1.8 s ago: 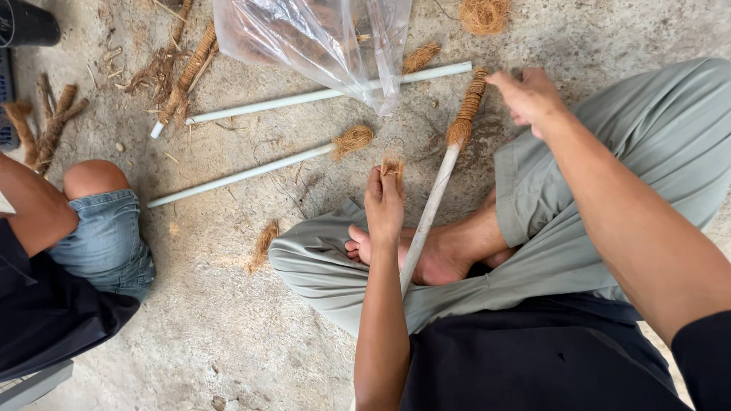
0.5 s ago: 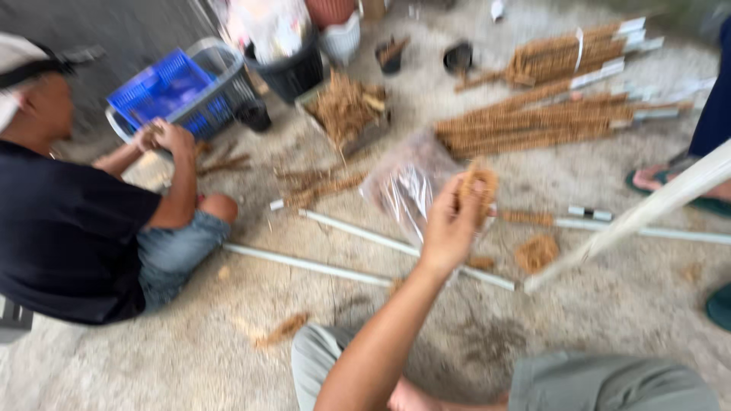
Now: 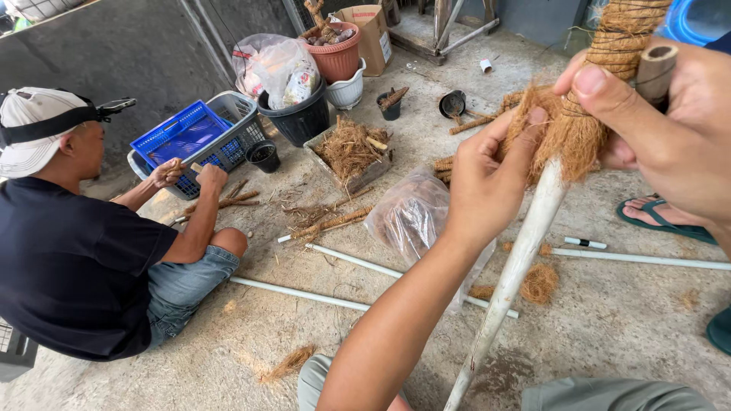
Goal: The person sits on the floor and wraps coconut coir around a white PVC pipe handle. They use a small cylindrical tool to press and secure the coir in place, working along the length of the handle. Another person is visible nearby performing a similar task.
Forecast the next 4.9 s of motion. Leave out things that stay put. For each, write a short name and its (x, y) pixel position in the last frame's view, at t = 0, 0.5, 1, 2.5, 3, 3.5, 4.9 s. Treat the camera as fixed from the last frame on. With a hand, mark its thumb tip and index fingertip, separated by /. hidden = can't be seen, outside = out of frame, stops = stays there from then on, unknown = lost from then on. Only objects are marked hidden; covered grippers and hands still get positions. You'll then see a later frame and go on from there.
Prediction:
white PVC pipe partly wrapped in coir: (548, 194) (572, 181) (549, 184) (545, 190) (535, 195) (536, 196) (297, 221)
tuft of coconut coir: (528, 120) (509, 137) (498, 118) (542, 140) (529, 152) hidden hidden
small cylindrical thread spool: (654, 72) (665, 65) (619, 75) (608, 76) (601, 85) (720, 23) (537, 368)
left hand: (541, 120)/(552, 110) (520, 149)/(522, 132) (509, 123)/(503, 112) (533, 127)/(553, 140) (578, 143)/(578, 165) (596, 155)/(554, 186) (382, 161)/(375, 155)
right hand: (581, 81)/(555, 94) (600, 70)/(578, 87) (569, 75)/(544, 88) (546, 84)/(540, 87) (549, 102)/(530, 100) (655, 9)/(628, 71) (506, 364)/(529, 359)

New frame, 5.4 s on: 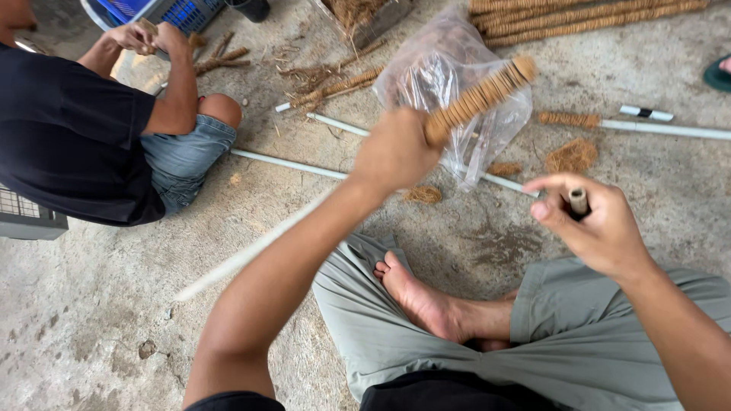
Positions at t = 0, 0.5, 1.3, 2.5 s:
white PVC pipe partly wrapped in coir: (360, 177) (449, 225) (454, 227) (385, 198)
small cylindrical thread spool: (578, 201) (555, 199) (553, 205) hidden
left hand: (439, 140)/(429, 140) (509, 228)/(488, 217) (489, 210)/(496, 213) (451, 168)/(428, 185)
right hand: (532, 212)/(528, 198) (512, 197)/(496, 186) (510, 209)/(497, 193) (681, 177)/(656, 206)

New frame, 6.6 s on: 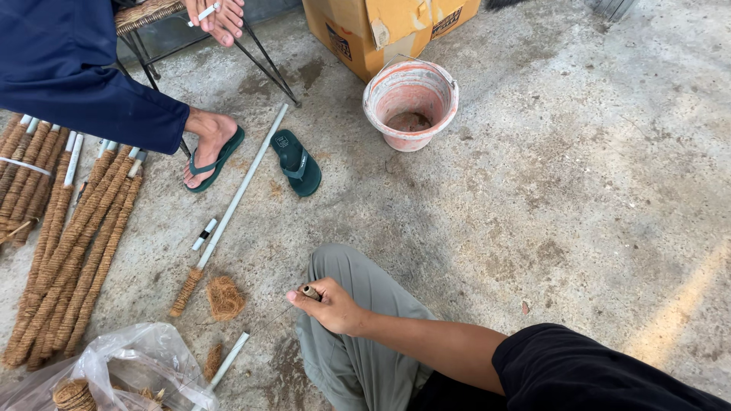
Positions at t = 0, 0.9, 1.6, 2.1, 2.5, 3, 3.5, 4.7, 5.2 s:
small cylindrical thread spool: (310, 293) outside hidden hidden hidden outside outside (213, 354) (240, 372)
right hand: (291, 294)/(319, 309) outside (128, 381)/(132, 365) (176, 327)/(199, 301) (226, 318)/(241, 319) outside outside (209, 372)/(234, 358) (220, 391)/(255, 389)

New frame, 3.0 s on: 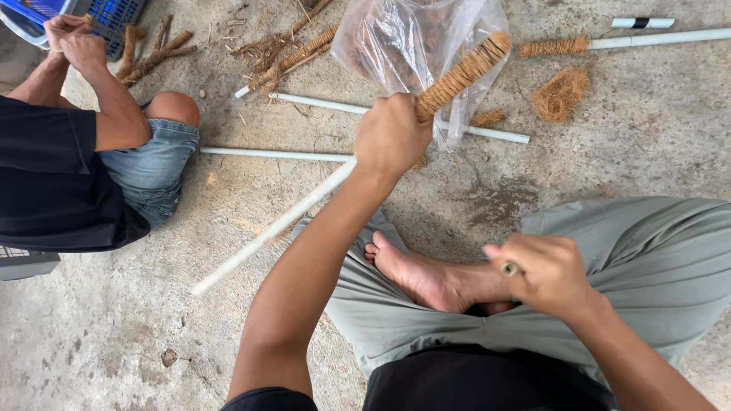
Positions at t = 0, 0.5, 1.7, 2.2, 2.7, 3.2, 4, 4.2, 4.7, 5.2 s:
white PVC pipe partly wrapped in coir: (354, 163) (333, 195) (445, 222) (401, 168) (401, 172) (387, 161) (377, 150) (388, 146) (384, 197) (441, 239)
small cylindrical thread spool: (511, 268) (498, 178) (534, 146) (576, 202) (559, 195) (544, 213) (518, 243) (528, 273) (552, 108) (551, 155)
left hand: (425, 118)/(412, 119) (479, 202)/(474, 203) (501, 222)/(492, 212) (458, 138)/(443, 138) (460, 142)/(450, 144) (461, 126)/(450, 120) (459, 95)/(441, 92) (475, 100)/(462, 96) (518, 200)/(514, 203) (527, 247)/(516, 233)
right hand: (488, 250)/(508, 264) (497, 160)/(513, 162) (513, 152)/(535, 170) (545, 189)/(557, 224) (560, 162)/(556, 191) (542, 169)/(535, 196) (501, 211)/(505, 243) (492, 238)/(528, 265) (517, 113)/(566, 126) (520, 157)/(540, 177)

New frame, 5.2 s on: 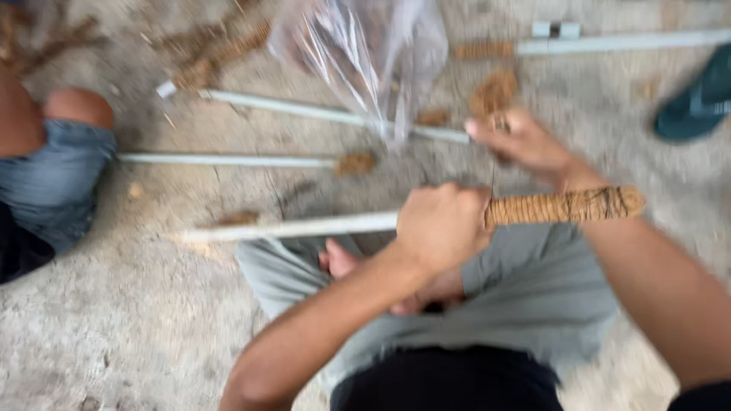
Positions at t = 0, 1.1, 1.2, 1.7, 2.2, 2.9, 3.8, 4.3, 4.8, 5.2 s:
white PVC pipe partly wrapped in coir: (405, 219) (346, 159) (353, 159) (359, 138) (368, 179) (431, 191) (356, 176) (336, 189) stops
small cylindrical thread spool: (500, 124) (483, 169) (486, 160) (448, 217) (471, 168) (489, 113) (471, 154) (453, 154) stops
left hand: (489, 216)/(477, 204) (421, 114)/(404, 121) (425, 116)/(409, 121) (425, 95)/(410, 100) (467, 157)/(459, 156) (488, 192)/(480, 187) (423, 138)/(407, 145) (403, 144)/(382, 151) (398, 162)/(383, 165) (396, 158)/(380, 160)
right hand: (472, 129)/(491, 148) (489, 135)/(481, 168) (491, 128)/(484, 158) (423, 194)/(451, 219) (448, 154)/(484, 163) (459, 128)/(492, 140) (448, 140)/(466, 171) (430, 145)/(445, 170) stops

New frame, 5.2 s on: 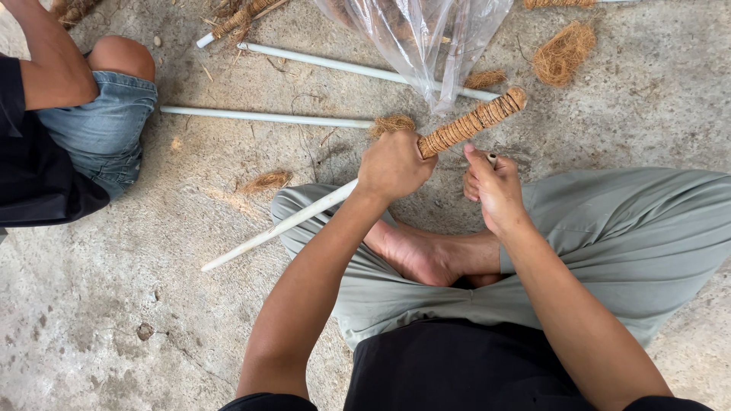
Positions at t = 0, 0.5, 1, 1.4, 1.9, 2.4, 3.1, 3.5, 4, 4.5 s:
white PVC pipe partly wrapped in coir: (363, 182) (368, 153) (358, 184) (391, 205) (443, 213) (428, 156) (375, 177) (377, 171) (385, 169) (388, 167)
small cylindrical thread spool: (492, 160) (484, 199) (495, 184) (511, 160) (535, 150) (534, 144) (499, 152) (503, 155) (495, 153) (503, 133)
left hand: (433, 156)/(415, 155) (427, 111)/(415, 117) (484, 179)/(476, 183) (497, 220)/(488, 223) (508, 223)/(499, 221) (491, 145)/(472, 141) (449, 148)/(431, 151) (447, 150)/(428, 153) (450, 155)/(442, 141) (457, 140)/(446, 114)
right hand: (470, 149)/(484, 177) (459, 175)/(478, 206) (502, 167)/(508, 173) (513, 160)/(510, 164) (504, 160)/(547, 180) (504, 140)/(513, 169) (474, 142)/(483, 172) (478, 143)/(476, 174) (465, 142)/(466, 158) (469, 121)/(465, 132)

